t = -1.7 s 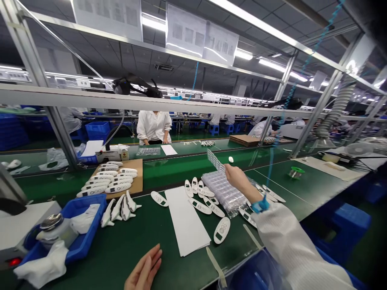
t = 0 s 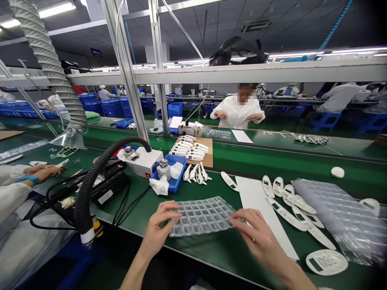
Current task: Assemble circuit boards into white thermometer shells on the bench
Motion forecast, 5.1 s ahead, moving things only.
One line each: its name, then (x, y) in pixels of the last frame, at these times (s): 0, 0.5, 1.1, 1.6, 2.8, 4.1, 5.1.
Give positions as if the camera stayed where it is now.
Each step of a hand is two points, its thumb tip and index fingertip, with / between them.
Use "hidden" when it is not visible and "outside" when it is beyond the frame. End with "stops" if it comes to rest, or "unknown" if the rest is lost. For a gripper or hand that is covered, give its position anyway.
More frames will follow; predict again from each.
clear sheet of display lenses: (201, 216) (199, 237) (196, 231) (195, 236) (200, 237) (200, 238) (196, 231)
left hand: (178, 220)/(183, 221) (173, 230)/(179, 230) (222, 234)/(230, 241) (233, 252)/(234, 244) (215, 210)/(217, 210) (214, 208)/(217, 208) (216, 207)/(217, 205)
right hand: (238, 229)/(229, 227) (247, 237)/(243, 240) (243, 234)/(242, 242) (244, 248)/(243, 254) (222, 213)/(221, 216) (226, 219)/(226, 221) (222, 210)/(224, 217)

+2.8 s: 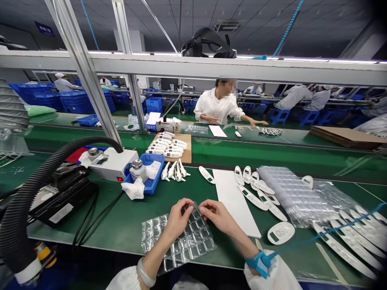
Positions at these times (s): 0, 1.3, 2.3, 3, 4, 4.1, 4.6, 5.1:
clear sheet of display lenses: (178, 238) (178, 238) (173, 232) (171, 232) stops
left hand: (192, 207)/(195, 206) (192, 205)/(194, 205) (193, 204)/(194, 201) (197, 217)/(195, 222) (196, 227)/(193, 220) (194, 226)/(192, 222) (193, 226)/(198, 230) (196, 224)/(197, 232)
right hand: (199, 208)/(198, 211) (203, 214)/(203, 216) (199, 206)/(201, 212) (203, 209)/(204, 216) (203, 212)/(202, 216) (204, 212)/(204, 217) (207, 216)/(205, 221) (207, 216)/(206, 222)

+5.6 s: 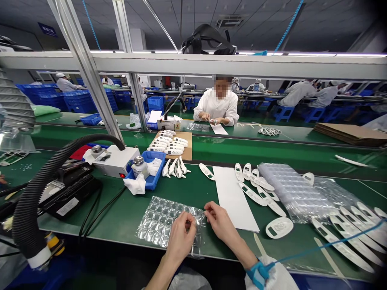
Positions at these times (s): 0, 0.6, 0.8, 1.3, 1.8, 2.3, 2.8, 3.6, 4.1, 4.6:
left hand: (193, 220)/(196, 226) (199, 221)/(204, 225) (199, 221)/(203, 225) (198, 220)/(203, 226) (198, 222)/(202, 227) (198, 222)/(203, 227) (198, 223)/(203, 228) (196, 215)/(203, 220) (201, 210)/(205, 216) (200, 211)/(207, 211)
right hand: (206, 211)/(205, 213) (203, 217)/(202, 224) (204, 216)/(206, 225) (204, 216)/(205, 225) (205, 219)/(205, 225) (204, 220)/(205, 226) (205, 221)/(206, 226) (205, 209)/(204, 216) stops

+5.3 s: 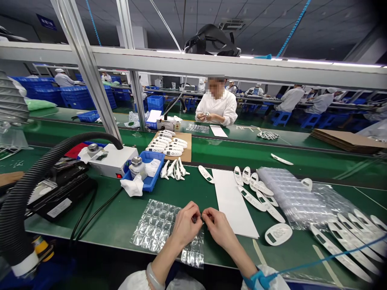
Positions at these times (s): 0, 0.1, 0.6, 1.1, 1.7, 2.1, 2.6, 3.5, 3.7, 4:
clear sheet of display lenses: (169, 232) (169, 232) (169, 232) (169, 231) (175, 229) (175, 232) (174, 232) (178, 233) stops
left hand: (196, 217)/(198, 221) (195, 217)/(197, 221) (196, 217)/(198, 222) (194, 217)/(195, 220) (176, 241)/(183, 241) (172, 240)/(182, 225) (170, 218)/(177, 213) (155, 225)/(159, 222) (156, 227)/(161, 222) (157, 228)/(161, 225)
right hand: (205, 213)/(204, 220) (207, 213)/(205, 219) (203, 215)/(203, 221) (204, 215)/(205, 219) (209, 214)/(208, 218) (210, 216)/(203, 220) (188, 230)/(185, 232) (213, 227)/(204, 225) (209, 221)/(205, 226) (204, 210)/(203, 210)

